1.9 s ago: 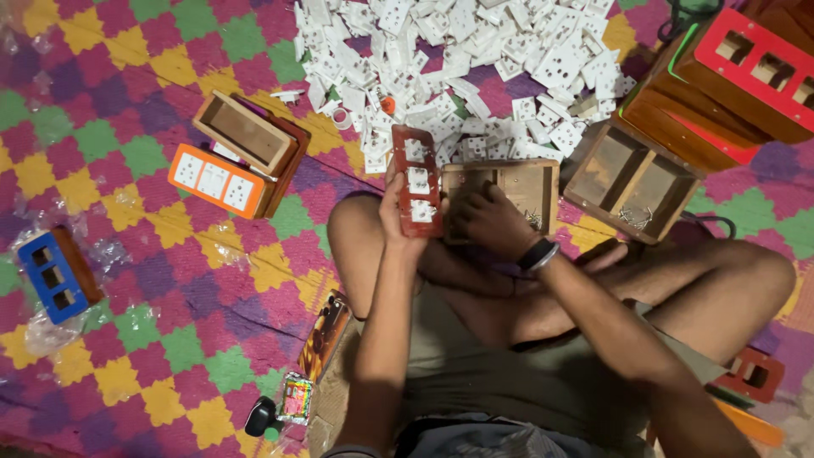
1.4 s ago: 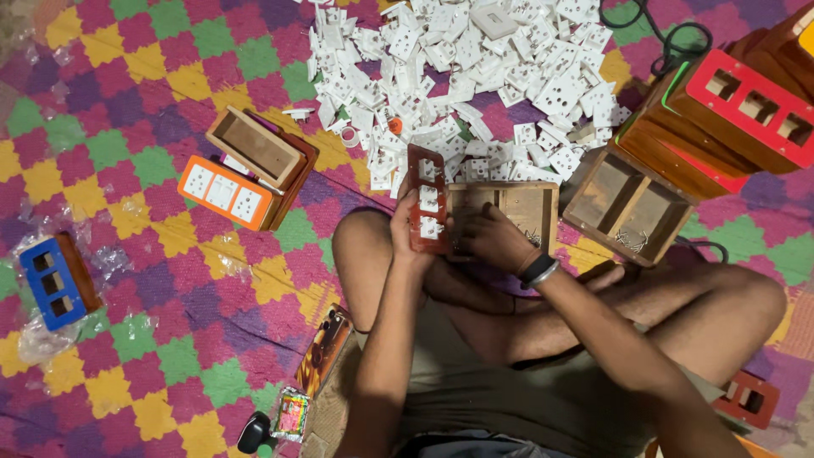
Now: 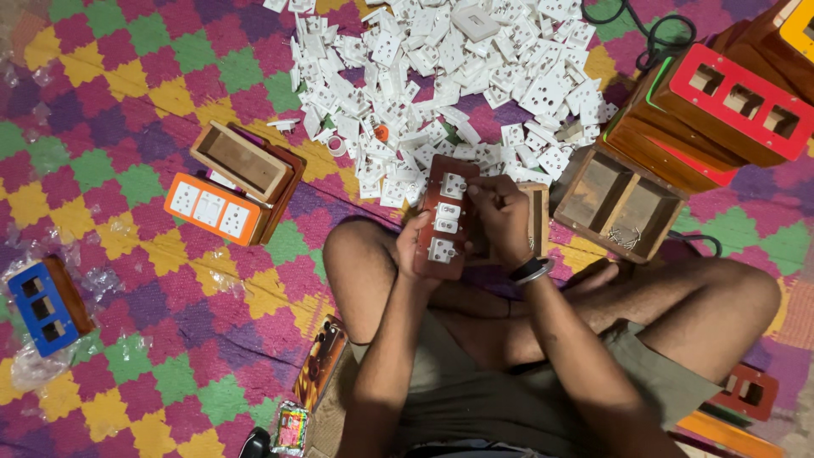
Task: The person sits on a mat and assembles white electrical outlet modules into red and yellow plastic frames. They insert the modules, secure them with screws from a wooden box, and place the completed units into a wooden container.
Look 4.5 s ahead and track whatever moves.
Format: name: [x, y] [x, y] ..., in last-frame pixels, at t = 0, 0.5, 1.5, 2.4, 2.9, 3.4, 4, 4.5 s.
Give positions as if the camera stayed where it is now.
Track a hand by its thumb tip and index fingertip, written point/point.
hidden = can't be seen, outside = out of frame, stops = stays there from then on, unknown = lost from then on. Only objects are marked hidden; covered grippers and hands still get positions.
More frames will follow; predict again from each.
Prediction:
dark red faceplate with three white modules: [446, 218] [446, 217] [425, 208] [446, 210] [467, 220] [472, 227] [472, 227] [481, 231]
left hand: [424, 214]/[450, 201] [421, 212]/[449, 199] [404, 205]/[420, 180] [436, 209]/[438, 180] [461, 222]/[466, 188] [467, 227]/[473, 191] [467, 228]/[475, 193] [478, 234]/[483, 200]
right hand: [472, 191]/[472, 187] [474, 203]/[473, 191] [450, 233]/[461, 240] [486, 223]/[492, 227] [493, 201]/[498, 197] [493, 198]/[491, 192] [490, 200]/[493, 194] [500, 191]/[508, 199]

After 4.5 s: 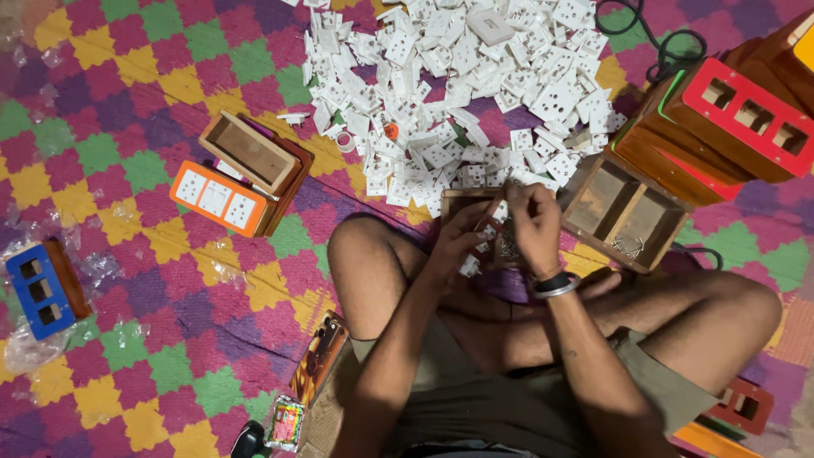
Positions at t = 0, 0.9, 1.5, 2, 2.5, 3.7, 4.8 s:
dark red faceplate with three white modules: [485, 234] [489, 240] [492, 240] [494, 245] [497, 248] [242, 134] [258, 145]
left hand: [482, 237]/[488, 203] [485, 240]/[493, 210] [489, 244]/[496, 212] [490, 245]/[499, 214] [495, 247]/[502, 217] [271, 138]/[190, 130] [242, 162]/[276, 141]
right hand: [506, 196]/[514, 203] [512, 207]/[516, 213] [512, 211]/[521, 219] [517, 212]/[519, 215] [521, 215]/[524, 214] [531, 229]/[539, 222] [521, 236]/[529, 229]

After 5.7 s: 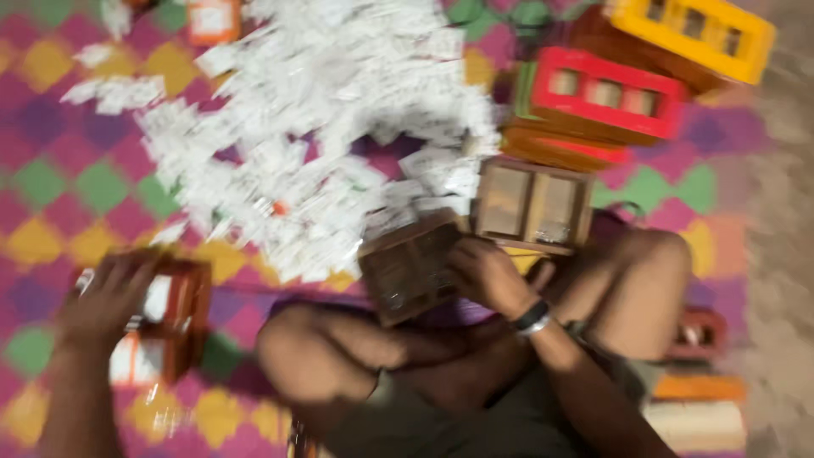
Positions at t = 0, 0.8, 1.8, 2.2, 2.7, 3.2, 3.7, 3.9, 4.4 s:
yellow three-slot faceplate: [693, 24] [676, 27] [133, 291] [81, 279] [66, 284] [425, 319] [359, 260] [352, 260] [353, 252]
varnished wooden switch box: [677, 46] [641, 48] [159, 299] [99, 289] [74, 309] [70, 331] stops
left hand: [131, 300]/[158, 254] [244, 342]/[237, 287] [206, 305]/[128, 302] [146, 296]/[69, 291] [143, 305]/[38, 301] [401, 310]/[364, 266] [310, 279]/[330, 241] [308, 276]/[327, 240] [318, 265]/[333, 230]
right hand: [450, 272]/[453, 258] [662, 89]/[681, 31] [463, 284]/[442, 237] [475, 276]/[463, 248] [467, 279]/[456, 252] [479, 258]/[467, 243] [452, 159]/[453, 156] [432, 150]/[430, 138] [418, 170]/[406, 154]

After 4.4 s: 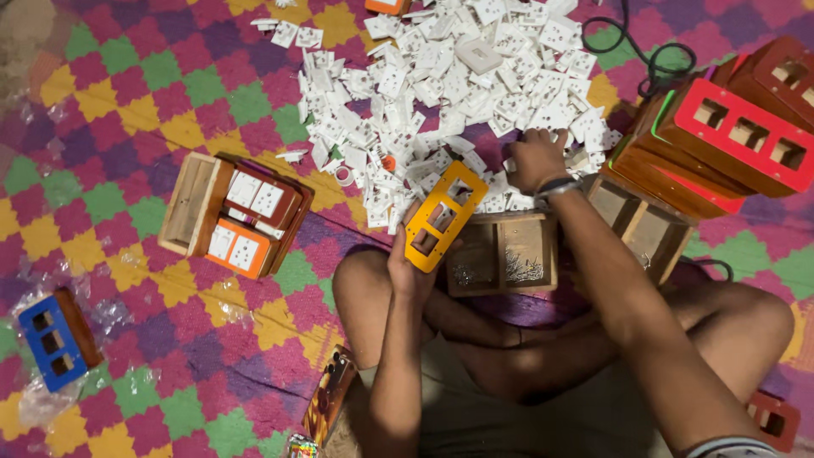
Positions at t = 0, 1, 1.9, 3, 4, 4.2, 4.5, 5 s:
yellow three-slot faceplate: [443, 216] [456, 221] [467, 230] [464, 223] [485, 234] [492, 235] stops
white socket module: [514, 167] [530, 260] [513, 249] [445, 247] [463, 258] [471, 258] stops
left hand: [396, 226]/[417, 202] [410, 225]/[432, 202] [428, 231]/[447, 211] [439, 241]/[444, 215] [452, 246]/[460, 221] [461, 243]/[472, 220] stops
right hand: [509, 172]/[503, 155] [528, 276]/[540, 247] [507, 261]/[520, 237] [530, 257]/[532, 243] [519, 262]/[517, 255] [511, 278]/[506, 271] [488, 276]/[484, 270] [484, 276]/[497, 279]

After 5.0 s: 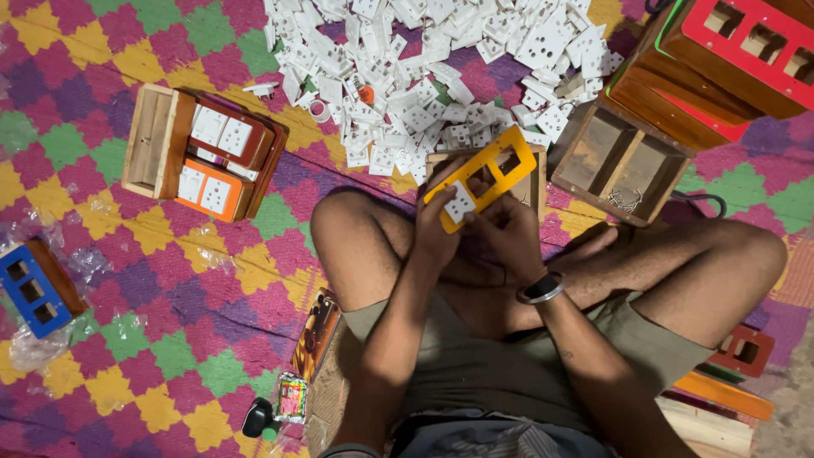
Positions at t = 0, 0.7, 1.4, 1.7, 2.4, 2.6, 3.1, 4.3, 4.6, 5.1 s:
yellow three-slot faceplate: [482, 179] [462, 174] [472, 174] [483, 180] [503, 192] [504, 191] [521, 168] [428, 121] [440, 123] [442, 124]
white socket module: [458, 202] [443, 197] [447, 196] [456, 198] [468, 212] [474, 210] [488, 192] [419, 158] [428, 159] [428, 160]
left hand: [451, 190]/[458, 162] [430, 182]/[439, 158] [428, 178]/[448, 157] [439, 178]/[460, 161] [463, 185]/[485, 172] [459, 185]/[484, 173] [474, 190]/[460, 159] [410, 170]/[408, 154] [418, 171]/[417, 156] [419, 174]/[419, 159]
right hand: [472, 219]/[484, 221] [506, 207]/[500, 205] [508, 211]/[511, 199] [509, 212]/[506, 204] [477, 203]/[481, 195] [482, 196]/[497, 195] [537, 171]/[528, 175] [452, 224]/[450, 217] [455, 222]/[447, 214] [503, 230]/[488, 227]

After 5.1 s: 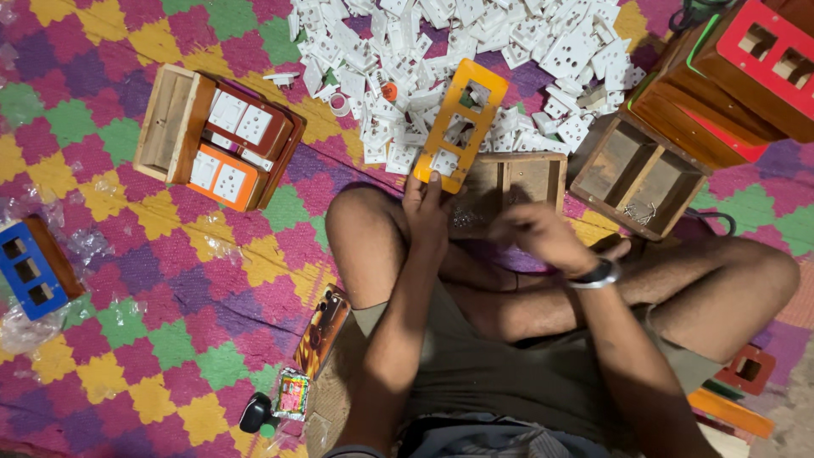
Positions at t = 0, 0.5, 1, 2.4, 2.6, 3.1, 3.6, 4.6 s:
yellow three-slot faceplate: [460, 127] [457, 129] [464, 132] [485, 136] [485, 137] [480, 138] [469, 140] [446, 131]
white socket module: [444, 162] [442, 162] [447, 165] [466, 170] [466, 171] [462, 172] [452, 173] [436, 164]
left hand: [434, 175]/[434, 160] [433, 174]/[433, 160] [438, 176]/[439, 164] [455, 181]/[456, 169] [455, 183]/[456, 169] [452, 185]/[452, 171] [443, 185]/[443, 171] [427, 176]/[426, 162]
right hand: [516, 237]/[500, 233] [478, 228]/[473, 215] [464, 226]/[459, 220] [487, 177]/[480, 179] [485, 178]/[480, 180] [477, 180]/[479, 175] [459, 212]/[473, 181] [463, 215]/[473, 214]

